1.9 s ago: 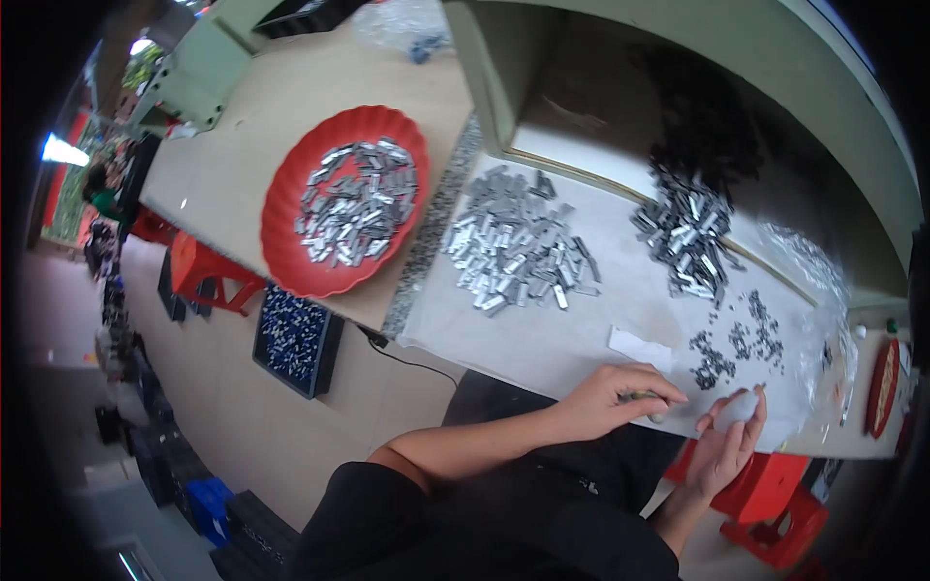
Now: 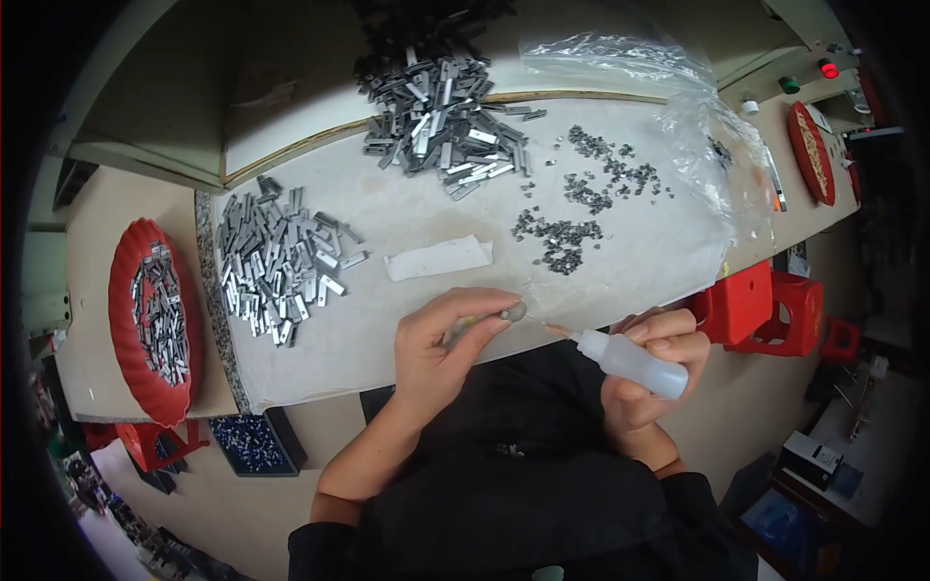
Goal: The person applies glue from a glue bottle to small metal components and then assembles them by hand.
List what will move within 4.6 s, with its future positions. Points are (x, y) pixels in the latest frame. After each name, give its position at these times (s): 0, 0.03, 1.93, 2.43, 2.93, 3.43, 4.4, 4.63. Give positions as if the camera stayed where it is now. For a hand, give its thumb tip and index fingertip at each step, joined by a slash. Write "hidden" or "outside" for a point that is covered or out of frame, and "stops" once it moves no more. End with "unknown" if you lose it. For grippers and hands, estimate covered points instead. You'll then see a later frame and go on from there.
translucent glue bottle: (634, 365) (642, 359) (601, 192) (594, 180) (605, 188) (573, 305) (568, 307) (565, 306)
right hand: (586, 394)/(646, 348) (600, 389)/(658, 344) (588, 198)/(591, 181) (585, 186)/(591, 172) (587, 192)/(592, 181) (539, 312)/(537, 299) stops

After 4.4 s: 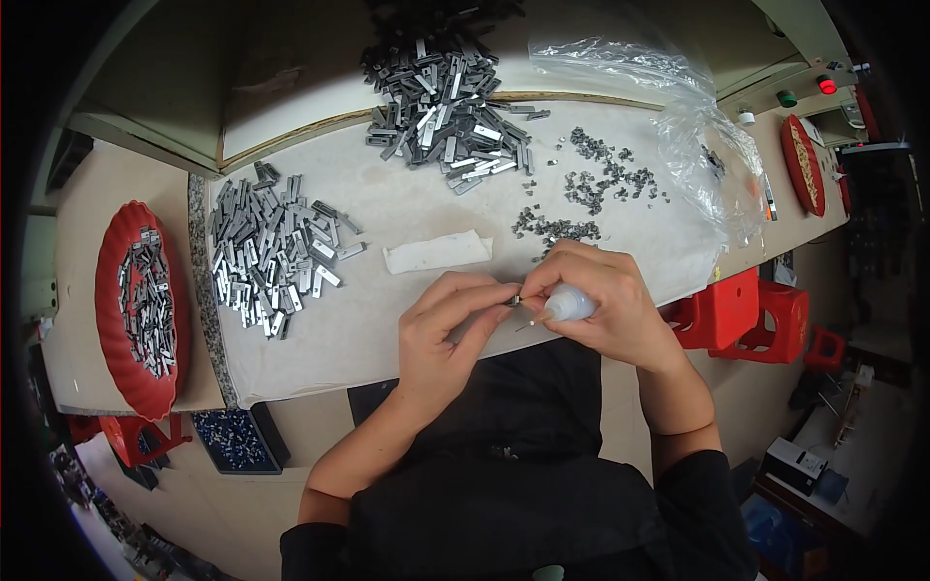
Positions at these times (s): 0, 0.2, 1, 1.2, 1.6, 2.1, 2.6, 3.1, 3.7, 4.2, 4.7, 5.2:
translucent glue bottle: (568, 304) (565, 302) (560, 287) (567, 280) (544, 310) (553, 296) (558, 316) (561, 306) (589, 306) (603, 298) (639, 339) (607, 353)
flat rectangular metal piece: (511, 301) (510, 300) (494, 291) (500, 287) (490, 320) (490, 294) (497, 310) (498, 311) hidden hidden hidden hidden
tiny metal fitting: (519, 299) (518, 298) (501, 290) (507, 286) (502, 289) (497, 292) (503, 308) (503, 309) hidden hidden hidden hidden
left hand: (500, 312)/(509, 285) (498, 310)/(509, 284) (482, 297)/(492, 279) (489, 294)/(495, 278) (482, 323)/(487, 309) (482, 298)/(489, 280) (488, 314)/(498, 296) (487, 313)/(499, 298) (356, 246)/(359, 228) (483, 201)/(483, 192) (496, 311)/(504, 287) (497, 310)/(507, 287)
right hand: (541, 312)/(541, 291) (539, 312)/(540, 289) (511, 295)/(512, 289) (516, 294)/(516, 288) (502, 316)/(506, 315) (505, 296)/(506, 288) (508, 314)/(510, 302) (512, 308)/(513, 305) (543, 307)/(547, 282) (588, 313)/(594, 269) (612, 360)/(651, 324) (565, 371)/(613, 337)

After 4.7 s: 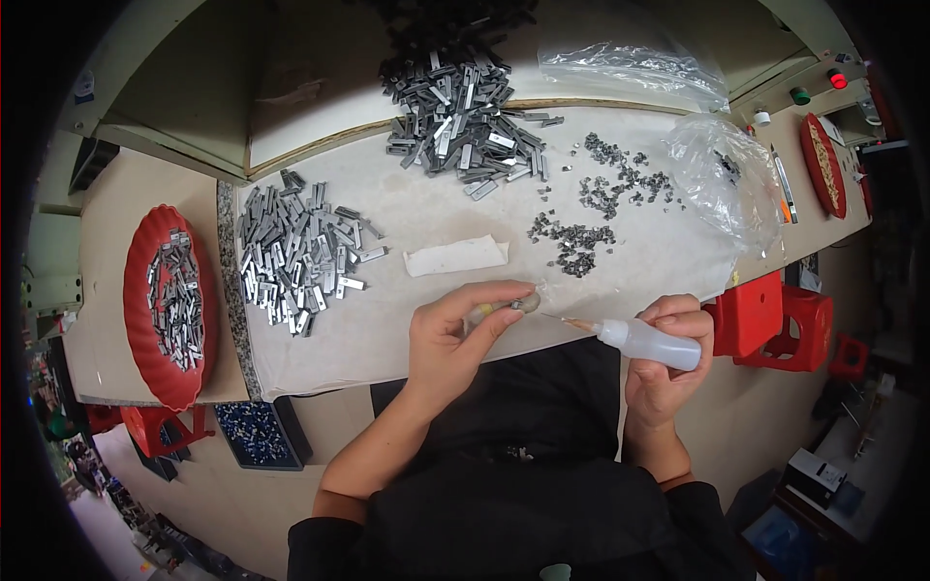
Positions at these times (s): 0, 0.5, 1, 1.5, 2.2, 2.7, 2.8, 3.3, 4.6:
translucent glue bottle: (650, 343) (618, 357) (637, 350) (625, 268) (593, 277) (605, 275) (601, 275) (610, 283) (584, 314)
flat rectangular metal piece: (510, 305) (514, 307) (507, 306) (506, 304) (514, 307) (526, 304) stops
right hand: (622, 363)/(662, 328) (577, 374)/(624, 341) (600, 368)/(649, 332) (595, 276)/(612, 248) (579, 279)/(581, 264) (583, 275)/(584, 260) (583, 273)/(584, 259) (578, 282)/(582, 270) (544, 314)/(547, 300)

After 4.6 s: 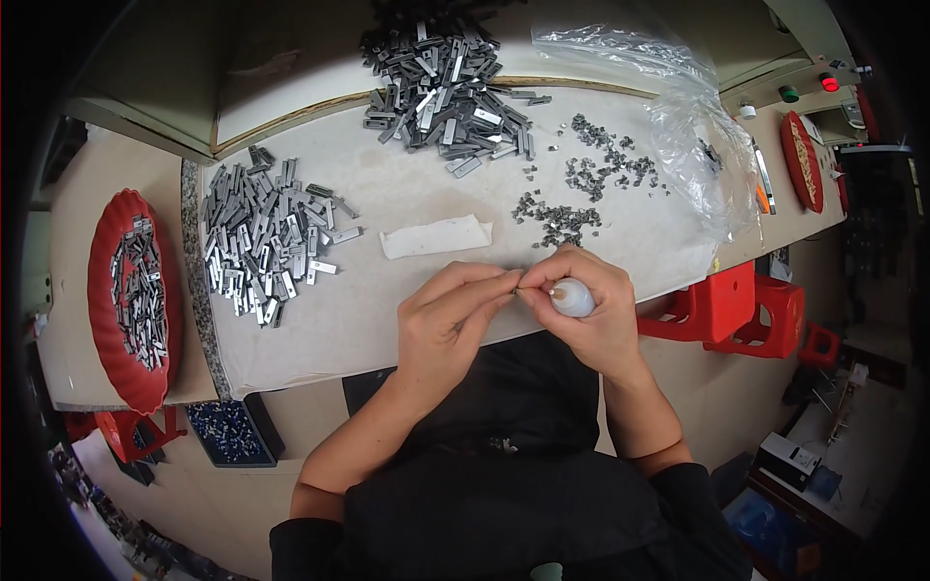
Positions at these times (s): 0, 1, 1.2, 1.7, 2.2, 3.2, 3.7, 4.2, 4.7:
translucent glue bottle: (571, 298) (560, 290) (563, 290) (576, 256) (609, 258) (574, 259) (596, 247) (581, 246) (585, 247)
flat rectangular metal piece: (511, 290) (500, 293) (502, 290) (389, 243) (349, 237) (349, 237) hidden hidden hidden
flat rectangular metal piece: hidden hidden hidden hidden hidden hidden (439, 197) (512, 226) (514, 250)
left hand: (499, 295)/(514, 271) (489, 299)/(498, 281) (491, 297)/(499, 279) (378, 251)/(383, 231) (328, 240)/(321, 215) (453, 276)/(454, 257) (430, 207)/(425, 191) (507, 234)/(504, 220) (511, 259)/(508, 244)
right hand: (528, 298)/(532, 283) (511, 292)/(514, 289) (516, 290)/(521, 286) (561, 254)/(565, 237) (585, 256)/(591, 241) (565, 262)/(569, 242) (566, 240)/(572, 230) (532, 242)/(534, 228) (539, 252)/(522, 250)

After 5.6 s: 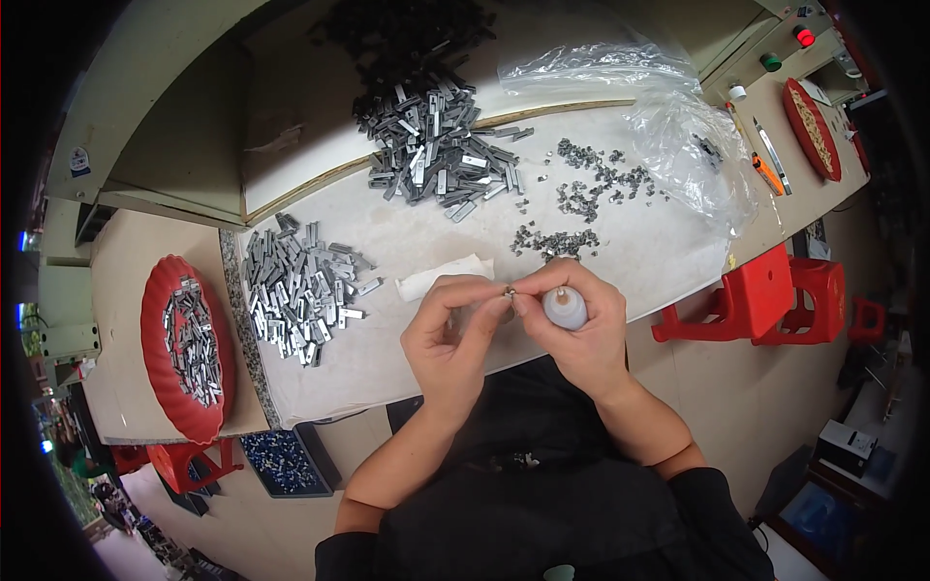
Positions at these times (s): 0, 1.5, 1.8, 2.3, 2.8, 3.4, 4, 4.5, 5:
translucent glue bottle: (564, 306) (551, 328) (558, 328) (731, 179) (652, 270) (605, 306) (622, 343) (586, 364) (584, 363)
flat rectangular metal piece: (506, 292) (513, 294) (517, 295) hidden hidden (459, 263) (484, 320) hidden hidden
left hand: (500, 301)/(496, 286) (504, 301)/(504, 287) (515, 304)/(513, 303) (542, 261)/(536, 257) (460, 226)/(454, 223) (460, 278)/(461, 252) (490, 330)/(488, 307) unknown
right hand: (518, 300)/(522, 291) (529, 309)/(530, 291) (533, 310)/(536, 290) (718, 179)/(726, 169) (620, 249)/(626, 243) (587, 322)/(589, 281) (604, 364)/(644, 319) (552, 387)/(593, 347) (549, 386)/(590, 346)

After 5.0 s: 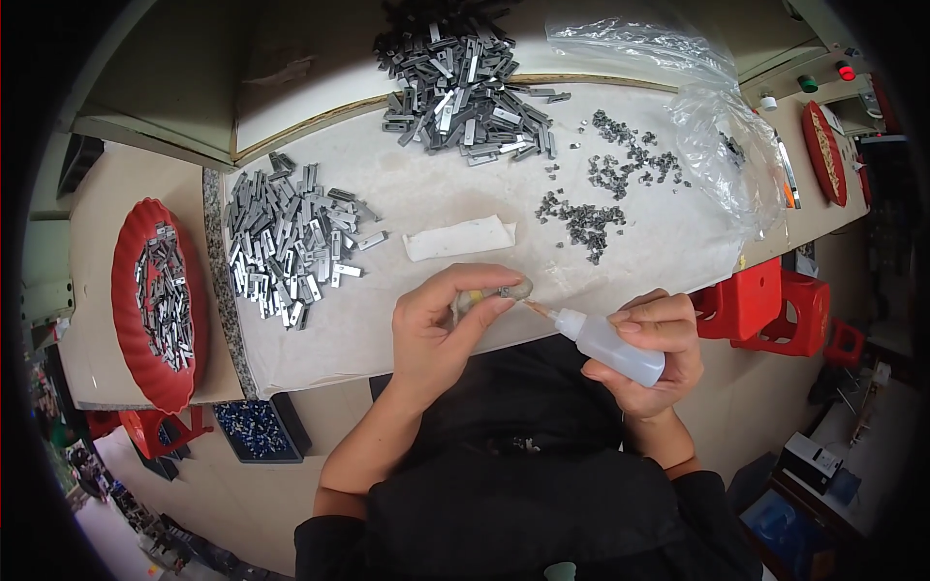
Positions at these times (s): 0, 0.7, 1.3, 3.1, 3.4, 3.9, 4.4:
translucent glue bottle: (610, 347) (672, 255) (637, 230) (625, 220) (608, 211) (605, 216) (594, 204)
right hand: (568, 368)/(622, 330) (645, 256)/(664, 234) (616, 230)/(616, 219) (607, 216)/(613, 203) (589, 213)/(593, 198) (584, 223)/(589, 207) (584, 214)/(587, 191)

